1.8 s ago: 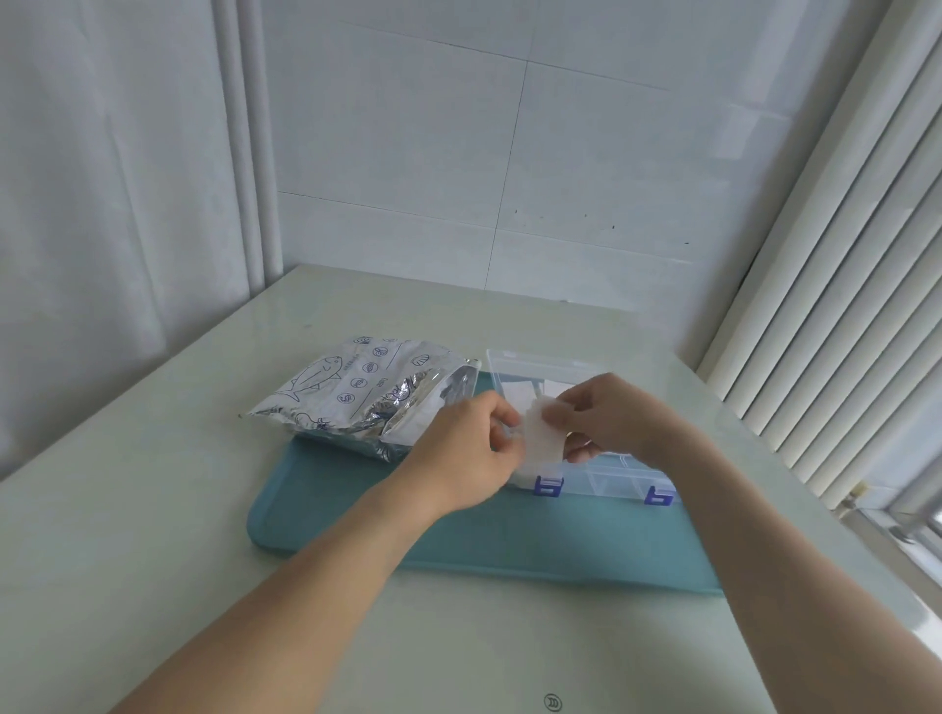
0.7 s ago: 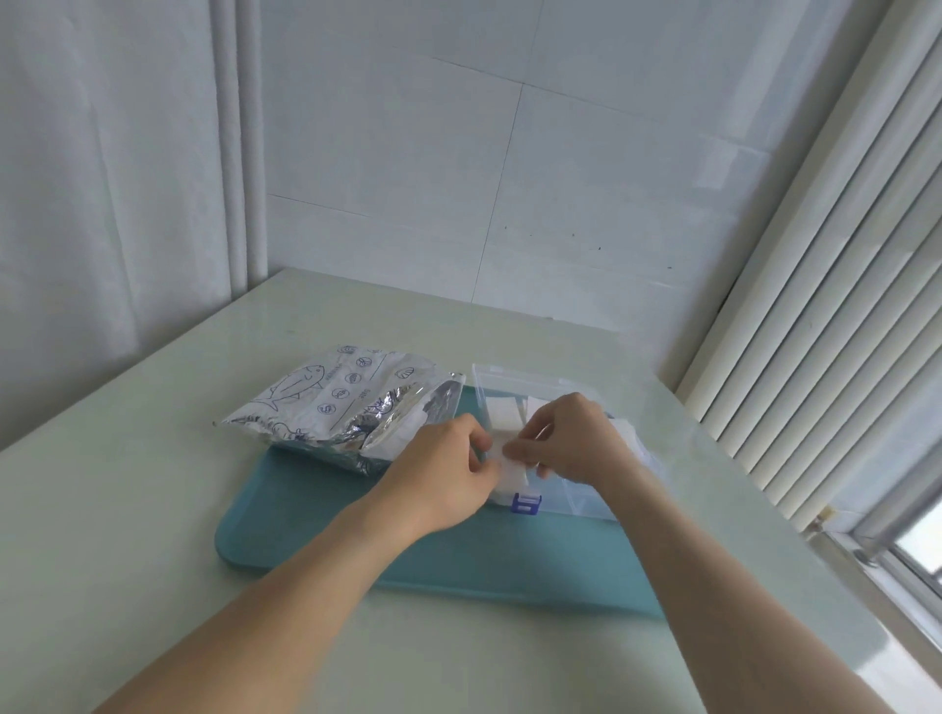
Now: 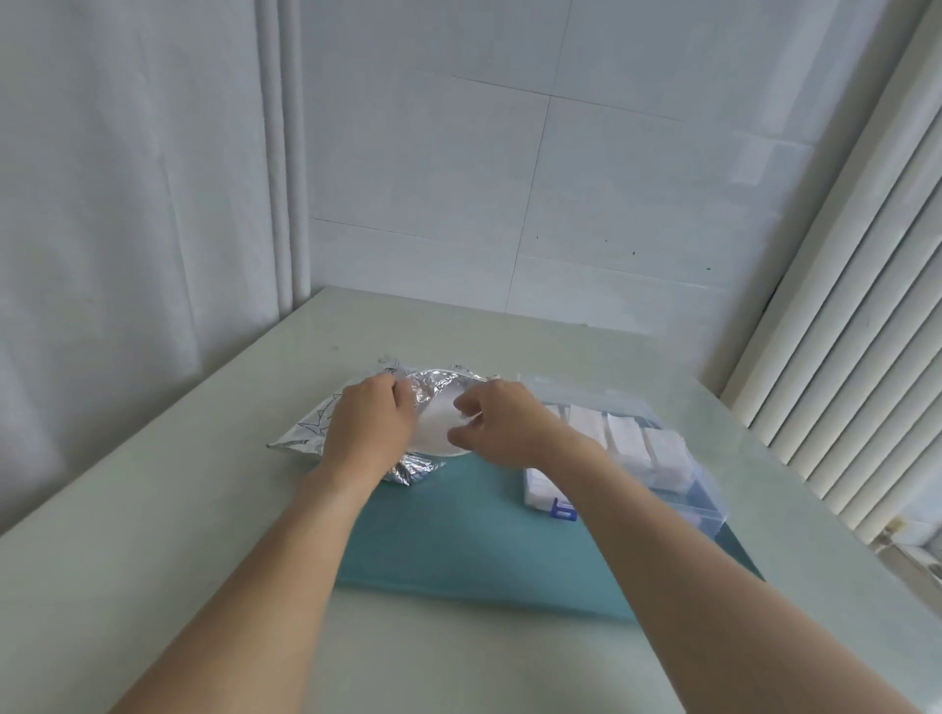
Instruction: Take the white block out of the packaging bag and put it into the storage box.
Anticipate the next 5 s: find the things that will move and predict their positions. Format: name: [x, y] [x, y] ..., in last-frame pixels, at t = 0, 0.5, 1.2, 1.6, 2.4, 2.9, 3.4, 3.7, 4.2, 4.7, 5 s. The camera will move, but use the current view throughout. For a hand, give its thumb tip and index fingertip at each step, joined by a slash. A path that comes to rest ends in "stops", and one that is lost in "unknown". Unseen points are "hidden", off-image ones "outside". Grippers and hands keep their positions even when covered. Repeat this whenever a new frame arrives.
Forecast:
stack of white pads: hidden hidden [448, 437] [449, 447] [536, 400] [569, 419] [561, 425] [563, 428] [545, 434] [549, 444] [555, 443]
left hand: [398, 380]/[392, 417] [382, 373]/[381, 407] [394, 371]/[397, 408] [393, 375]/[398, 409] [442, 372]/[430, 373] [524, 412]/[533, 408] [532, 405]/[543, 426] [560, 454]/[550, 421] [559, 452]/[573, 441] [559, 424]/[582, 456] [553, 428]/[584, 454]
right hand: [455, 433]/[471, 425] [421, 404]/[437, 411] [447, 453]/[461, 427] [438, 453]/[447, 420] [528, 399]/[528, 391] [573, 399]/[572, 400] [551, 401]/[553, 413] [565, 401]/[565, 411] [564, 418]/[564, 393] [560, 423]/[557, 399] [594, 404]/[602, 406]

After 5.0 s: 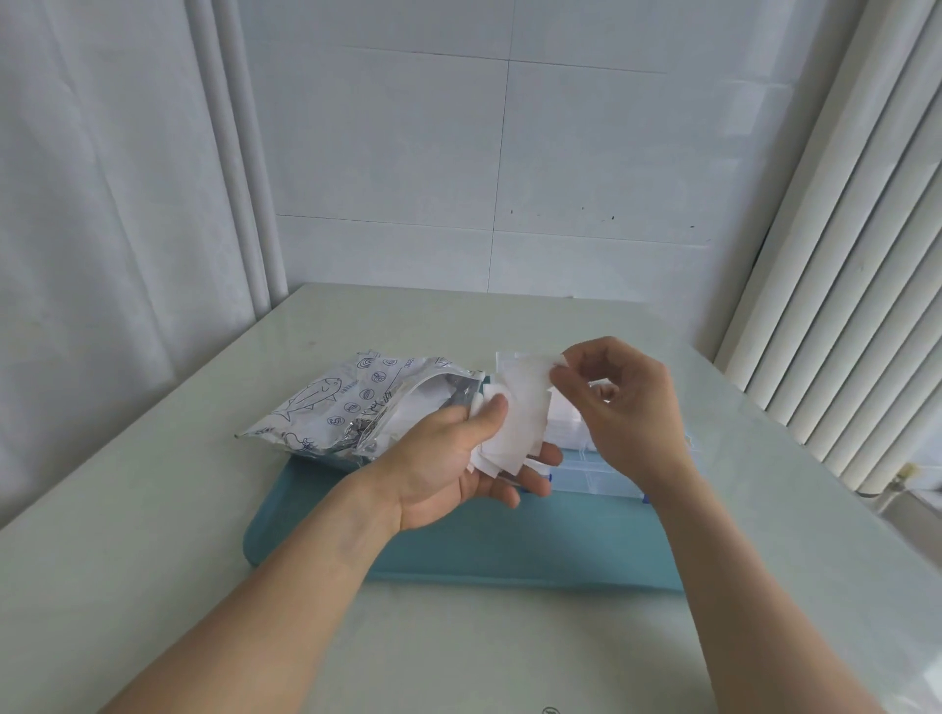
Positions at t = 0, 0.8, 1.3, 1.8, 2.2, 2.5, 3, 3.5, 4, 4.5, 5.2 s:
stack of white pads: [515, 417] [508, 435] [504, 415] [501, 416] [498, 419] [473, 385] [493, 386] [474, 388] [498, 396] [477, 400] [489, 396]
left hand: [510, 401]/[546, 426] [502, 391]/[545, 439] [511, 410]/[527, 413] [507, 418]/[512, 433] [510, 428]/[513, 433] [469, 389]/[476, 385] [493, 379]/[497, 396] [481, 394]/[487, 390] [503, 400]/[506, 388] [490, 399]/[486, 387] [471, 396]/[501, 389]
right hand: [554, 374]/[559, 375] [522, 422]/[535, 410] [545, 404]/[552, 394] [521, 418]/[525, 392] [517, 422]/[523, 417] [520, 390]/[529, 401] [523, 373]/[537, 387] [483, 404]/[524, 395] [501, 414]/[493, 391] [561, 363]/[561, 371] [507, 397]/[530, 391]

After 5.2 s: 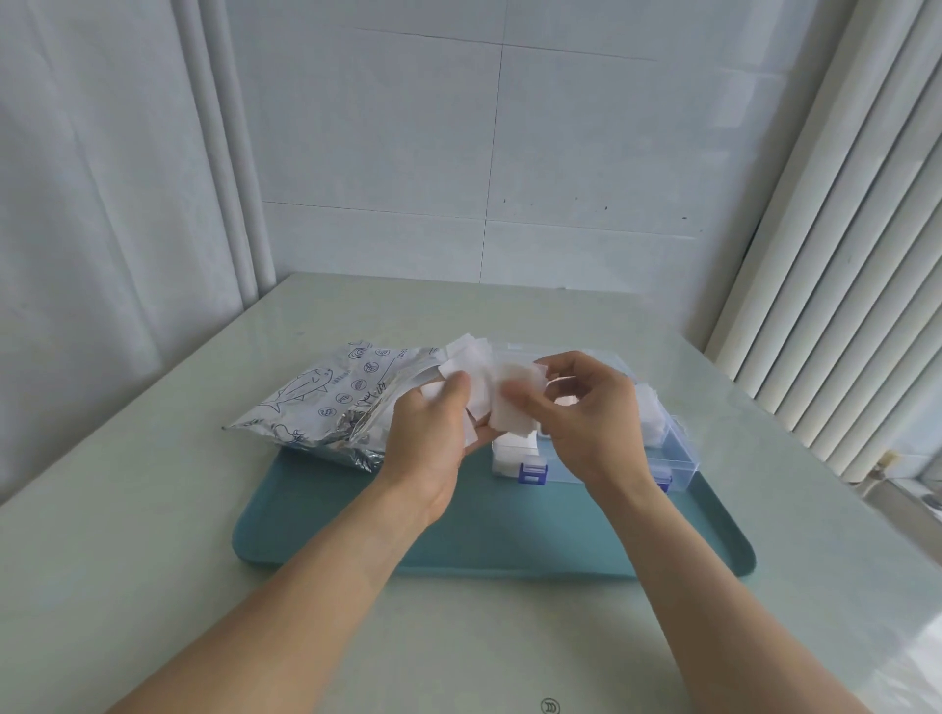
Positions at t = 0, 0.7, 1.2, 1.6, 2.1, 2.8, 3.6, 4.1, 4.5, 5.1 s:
stack of white pads: [486, 386] [549, 384] [479, 424] [497, 424] [489, 423] [525, 427] [516, 438] [509, 442] stops
stack of white pads: hidden hidden hidden hidden hidden hidden hidden hidden [411, 425] [454, 385]
left hand: [467, 386]/[498, 379] [502, 381]/[532, 428] [522, 405]/[533, 421] [541, 445]/[553, 435] [547, 470]/[522, 464] [499, 429]/[503, 409] [505, 440]/[509, 439] [410, 365]/[389, 352] [344, 367]/[338, 400] [380, 350]/[356, 349]
right hand: [504, 387]/[527, 381] [544, 380]/[562, 350] [472, 474]/[475, 371] [466, 486]/[470, 380] [502, 444]/[487, 384] [530, 411]/[543, 412] [523, 443]/[512, 432] [471, 383]/[467, 383] [410, 444]/[379, 387] [444, 387]/[447, 372]

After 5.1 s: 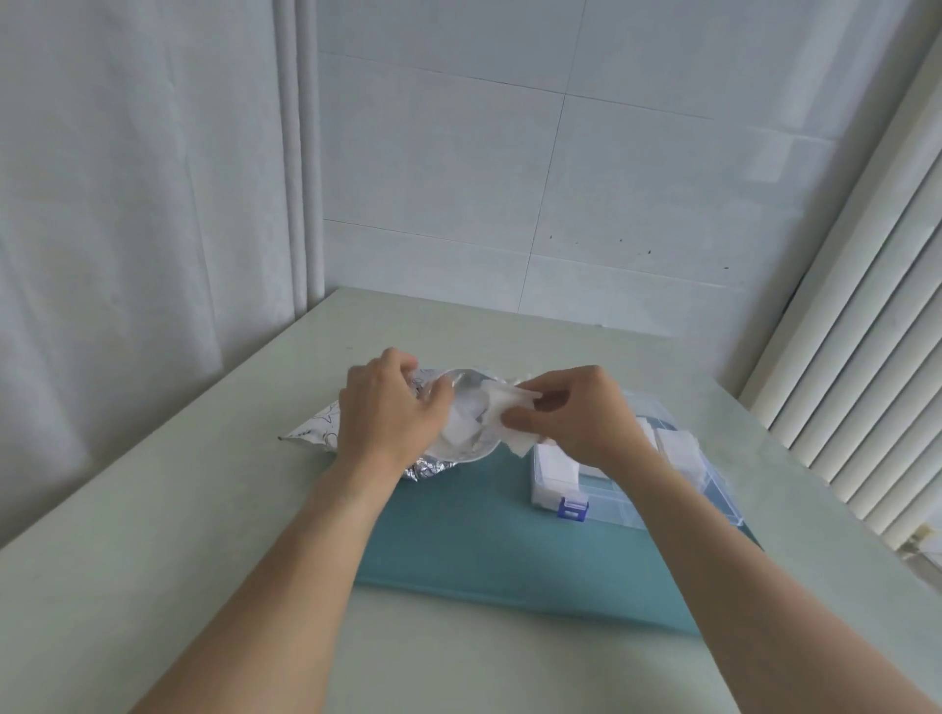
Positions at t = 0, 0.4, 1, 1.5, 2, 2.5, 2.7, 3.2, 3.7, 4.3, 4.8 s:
stack of white pads: [511, 415] [563, 415] [550, 451] [574, 473] [566, 461] [550, 442] [575, 459] [569, 435] [574, 481] [582, 474] [572, 466]
left hand: [442, 374]/[416, 370] [586, 407]/[544, 381] [541, 438]/[546, 399] [554, 465]/[564, 448] [564, 421]/[601, 450] [521, 429]/[550, 431] [540, 439]/[567, 449] [594, 450]/[606, 448] [609, 500]/[624, 492] [625, 543]/[617, 532] [543, 456]/[542, 443]
right hand: [501, 416]/[505, 402] [560, 428]/[556, 421] [571, 440]/[571, 430] [626, 386]/[618, 433] [562, 423]/[563, 438] [606, 422]/[605, 432] [607, 448]/[599, 452] [551, 504]/[566, 386] [528, 538]/[540, 413] [583, 448]/[581, 464] [572, 429]/[589, 422]

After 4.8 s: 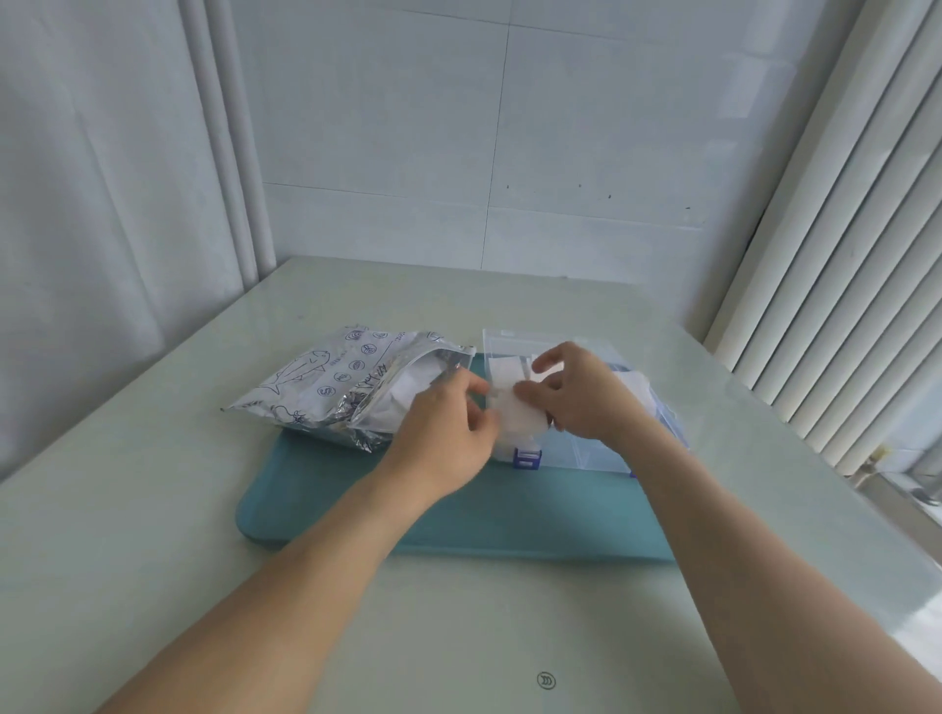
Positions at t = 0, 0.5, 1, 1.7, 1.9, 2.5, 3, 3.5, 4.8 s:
stack of white pads: hidden hidden hidden hidden hidden hidden [378, 388] [453, 341] [513, 375]
left hand: [490, 407]/[490, 395] [511, 418]/[508, 424] [502, 415]/[502, 413] [379, 347]/[367, 364] [338, 346]/[342, 373] [334, 341]/[336, 355] [338, 358]/[341, 385] [394, 329]/[376, 318] [485, 367]/[496, 380]
right hand: [521, 379]/[540, 371] [521, 399]/[540, 409] [495, 420]/[487, 413] [507, 394]/[497, 398] [432, 371]/[420, 370] [388, 378]/[395, 384] [367, 409]/[382, 406] [459, 348]/[462, 331] [524, 381]/[527, 385]

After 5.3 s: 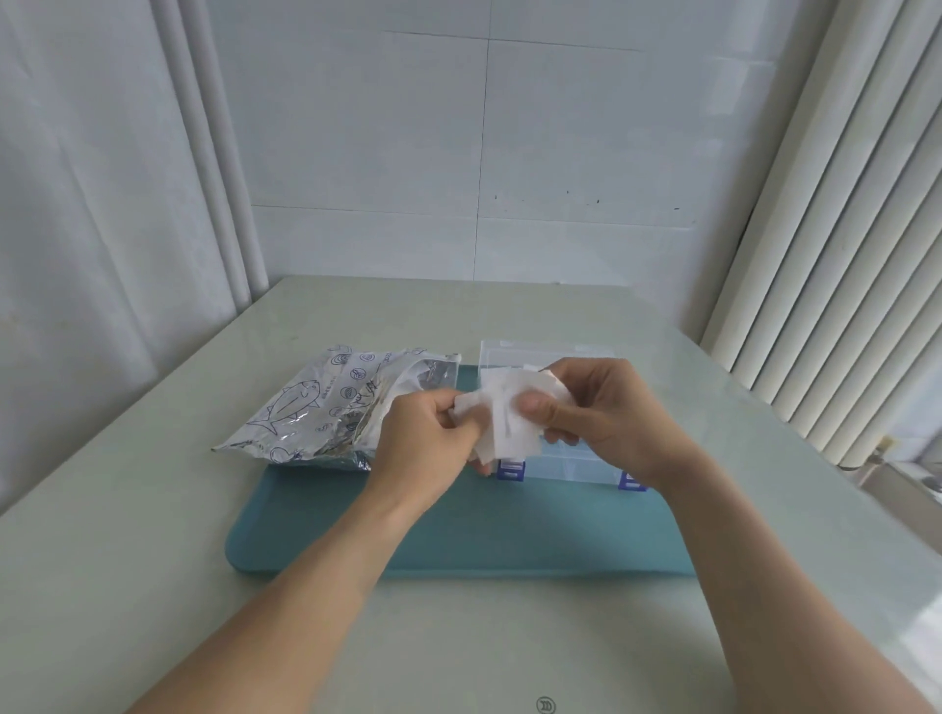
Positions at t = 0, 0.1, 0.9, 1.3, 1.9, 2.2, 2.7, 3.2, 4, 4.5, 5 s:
stack of white pads: [508, 409] [515, 419] [507, 407] [504, 405] [515, 396] [507, 414] [515, 394] [493, 399] [479, 436] [483, 439] [564, 379]
left hand: [478, 406]/[492, 426] [485, 416]/[501, 437] [476, 418]/[495, 427] [482, 417]/[501, 425] [490, 411]/[507, 419] [485, 386]/[522, 411] [507, 426]/[525, 424] [495, 391]/[539, 392] [524, 442]/[547, 422] [525, 495]/[515, 467] [526, 446]/[525, 432]
right hand: [519, 396]/[527, 407] [514, 409]/[530, 415] [541, 349]/[501, 386] [529, 376]/[521, 390] [538, 358]/[540, 356] [508, 379]/[516, 388] [546, 353]/[542, 368] [504, 383]/[511, 385] [456, 498]/[452, 390] [481, 521]/[452, 407] [567, 383]/[566, 377]

